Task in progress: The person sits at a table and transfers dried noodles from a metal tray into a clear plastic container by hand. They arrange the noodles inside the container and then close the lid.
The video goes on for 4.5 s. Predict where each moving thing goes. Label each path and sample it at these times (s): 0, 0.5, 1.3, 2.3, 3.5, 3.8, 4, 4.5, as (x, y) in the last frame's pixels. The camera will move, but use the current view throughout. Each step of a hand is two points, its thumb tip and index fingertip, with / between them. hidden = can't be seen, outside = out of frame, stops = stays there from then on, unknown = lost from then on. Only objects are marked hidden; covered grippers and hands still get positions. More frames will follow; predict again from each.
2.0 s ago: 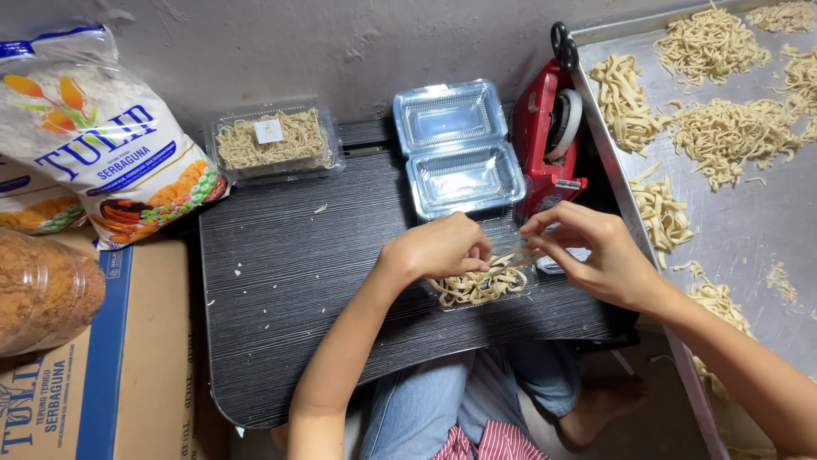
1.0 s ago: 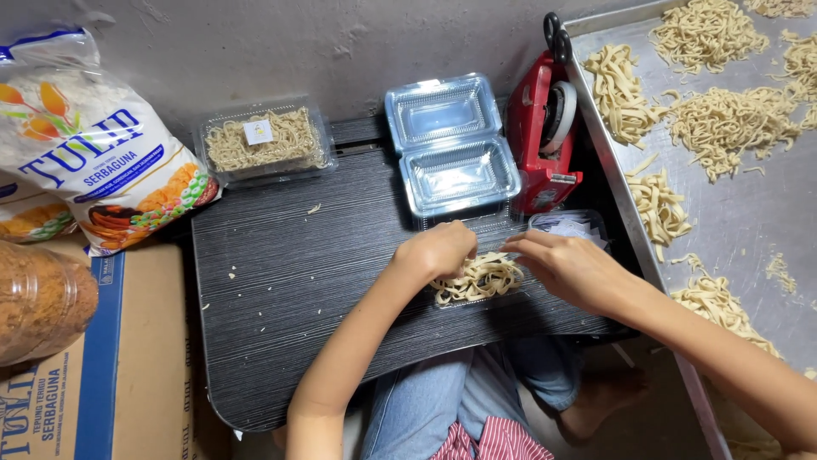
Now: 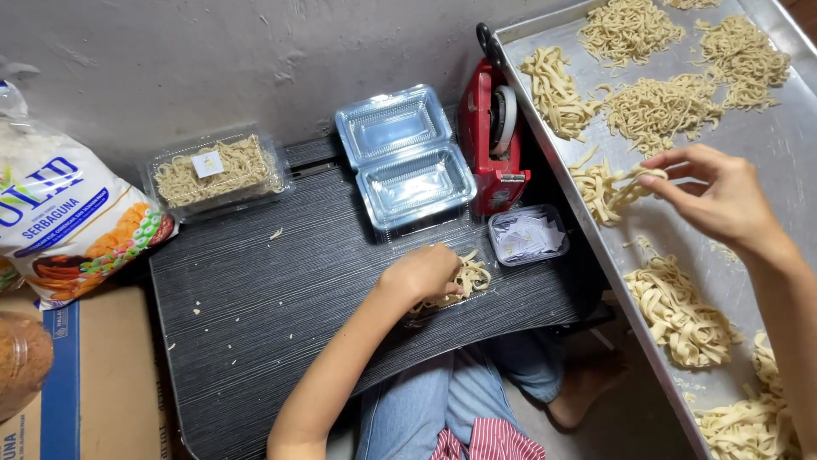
bunch of flat noodles: (631, 185) (619, 185) (452, 253) (452, 262) (441, 255) (452, 259) (449, 263) (418, 229)
left hand: (463, 298)/(437, 292) (503, 251)/(513, 218) (445, 248)/(450, 246) (443, 250)/(458, 244) (438, 254)/(434, 249) (453, 262)/(447, 257) (464, 272)/(458, 265) (442, 240)/(440, 236)
right hand: (642, 184)/(644, 167) (642, 184)/(633, 165) (452, 260)/(459, 246) (466, 281)/(461, 270) (470, 273)/(466, 266) (465, 281)/(474, 256) (454, 286)/(468, 249) (459, 278)/(460, 269)

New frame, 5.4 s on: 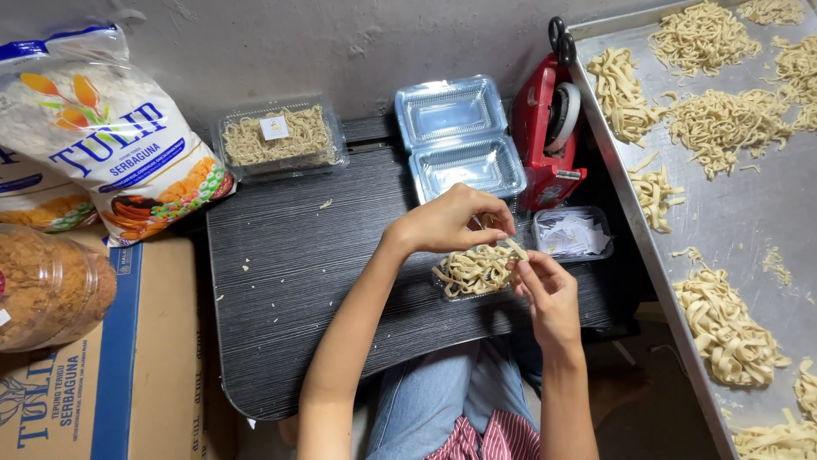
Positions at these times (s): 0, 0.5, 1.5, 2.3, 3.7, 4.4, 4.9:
bunch of flat noodles: (503, 238) (506, 260) hidden hidden hidden hidden hidden
flat noodle strand: hidden hidden hidden hidden (700, 169) (554, 248) (530, 249)
left hand: (507, 237)/(510, 234) (502, 269)/(509, 260) (462, 273)/(465, 269) (475, 285)/(466, 280) (499, 273)/(498, 255) (539, 275)/(557, 220) (526, 239)/(529, 234)
right hand: (523, 262)/(517, 257) (497, 262)/(501, 260) (482, 286)/(479, 275) (659, 220)/(674, 201) (728, 168)/(736, 183) (539, 251)/(545, 246) (541, 248)/(515, 245)

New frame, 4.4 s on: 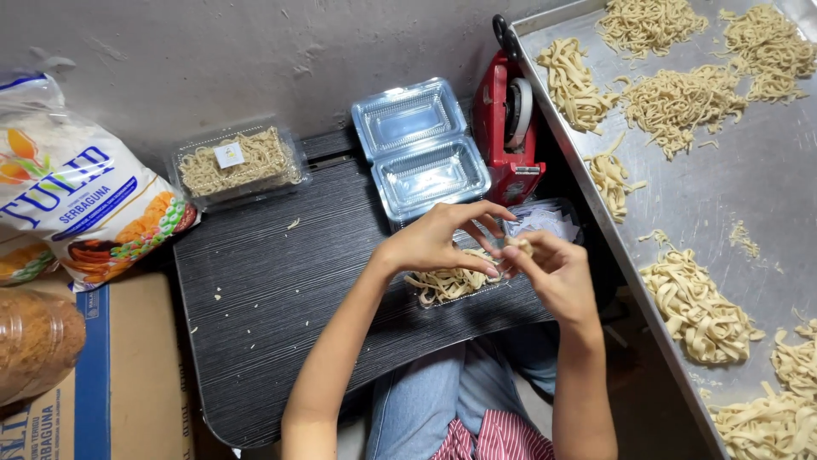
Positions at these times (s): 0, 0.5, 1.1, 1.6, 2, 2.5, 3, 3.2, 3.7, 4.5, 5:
flat noodle strand: (517, 247) (494, 249) (489, 240) (486, 241) (469, 258) hidden hidden hidden hidden hidden hidden
long flat noodle strands: hidden hidden hidden hidden hidden hidden hidden (614, 178) (616, 178) (721, 137) (710, 154)
left hand: (500, 277)/(514, 219) (486, 241)/(489, 236) (444, 250)/(443, 249) (441, 243)/(438, 248) (454, 258)/(454, 259) (466, 278)/(468, 265) (471, 276)/(474, 254) (472, 274)/(473, 252) (471, 271)/(471, 250) (482, 255)/(481, 237) (502, 241)/(510, 206)
right hand: (503, 251)/(508, 246) (506, 247)/(482, 247) (544, 242)/(543, 235) (541, 241)/(537, 235) (486, 267)/(482, 257) (522, 245)/(514, 239) (597, 176)/(616, 166) (622, 174)/(623, 179) (622, 177)/(622, 174) (792, 134)/(783, 115) (770, 166)/(768, 158)

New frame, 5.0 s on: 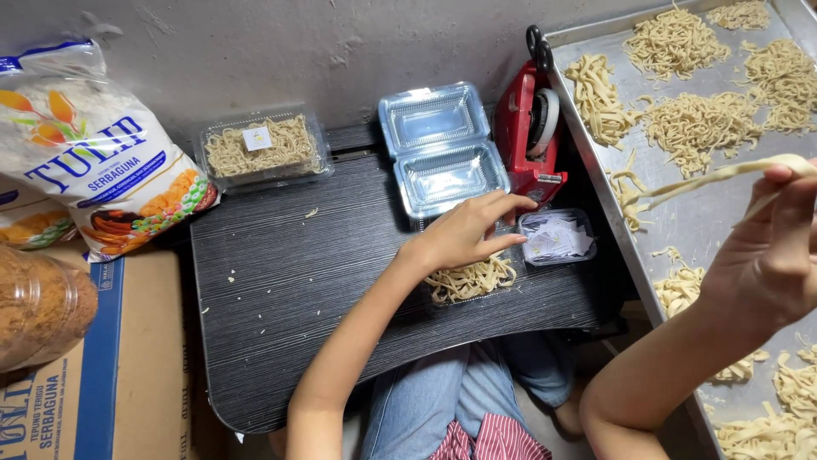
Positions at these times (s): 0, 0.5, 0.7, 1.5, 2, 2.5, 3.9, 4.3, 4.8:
long flat noodle strands: (740, 170) (604, 238) (523, 250) (502, 246) (502, 247) (498, 268) hidden hidden hidden
small bunch of flat noodles: hidden hidden hidden hidden hidden hidden (624, 199) (629, 199) (683, 179)
left hand: (524, 241)/(534, 208) (523, 269)/(525, 270) (496, 240)/(498, 239) (511, 231)/(518, 232) (517, 240)/(516, 241) (478, 275)/(475, 271) (469, 279)/(470, 274) (475, 281)/(474, 273) (514, 257)/(509, 246)
right hand: (800, 185)/(798, 177) (659, 254)/(667, 248) (557, 253)/(557, 245) (445, 288)/(436, 278) (462, 278)/(460, 268) (494, 264)/(488, 260) (641, 203)/(653, 190) (637, 200)/(634, 196) (693, 178)/(687, 172)

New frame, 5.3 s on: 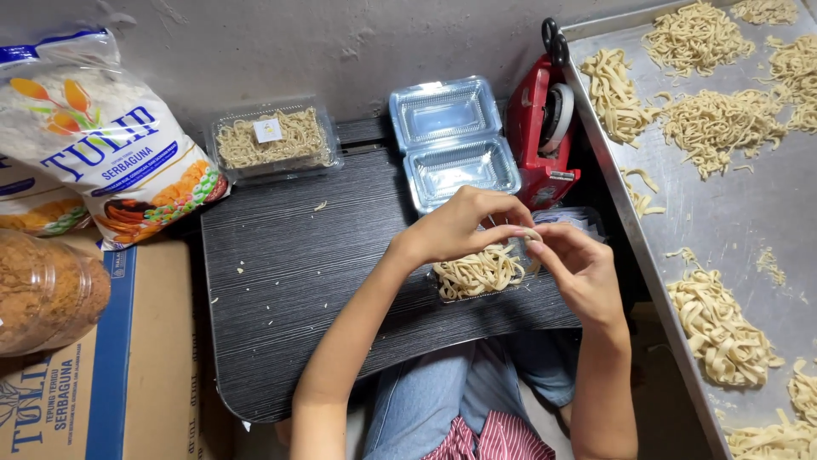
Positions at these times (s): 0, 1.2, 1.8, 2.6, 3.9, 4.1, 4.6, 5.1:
few flat noodle strands: hidden hidden hidden hidden (637, 209) (637, 209) (649, 215) (694, 208)
left hand: (528, 231)/(535, 224) (506, 269)/(513, 252) (508, 265)/(511, 247) (509, 267)/(511, 246) (486, 242)/(487, 230) (488, 250)/(492, 235) stops
right hand: (531, 245)/(530, 229) (629, 182)/(647, 178) (628, 182)/(635, 202) (616, 170)/(623, 165) (593, 230)/(588, 223) (611, 223)/(654, 208) (625, 200)/(636, 208) (704, 186)/(700, 180)

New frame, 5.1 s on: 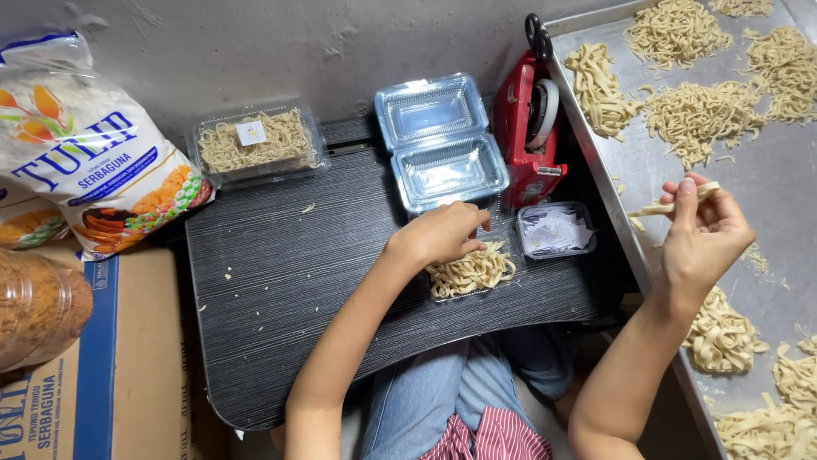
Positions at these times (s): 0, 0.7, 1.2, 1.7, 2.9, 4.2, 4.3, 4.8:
few flat noodle strands: (679, 201) (517, 248) (498, 248) (491, 238) hidden hidden hidden hidden
short flat noodle piece: (637, 224) (637, 224) (637, 224) (637, 224) hidden hidden hidden (664, 230)
left hand: (484, 250)/(483, 232) (500, 265)/(495, 253) (480, 241)/(477, 241) (491, 214)/(489, 219) (436, 248)/(460, 244) (453, 272)/(455, 249) stops
right hand: (687, 178)/(684, 173) (515, 240)/(511, 229) (496, 245)/(499, 226) (482, 257)/(485, 240) (617, 223)/(631, 218) (598, 238)/(632, 227) (597, 238)/(635, 242) (629, 215)/(648, 251)

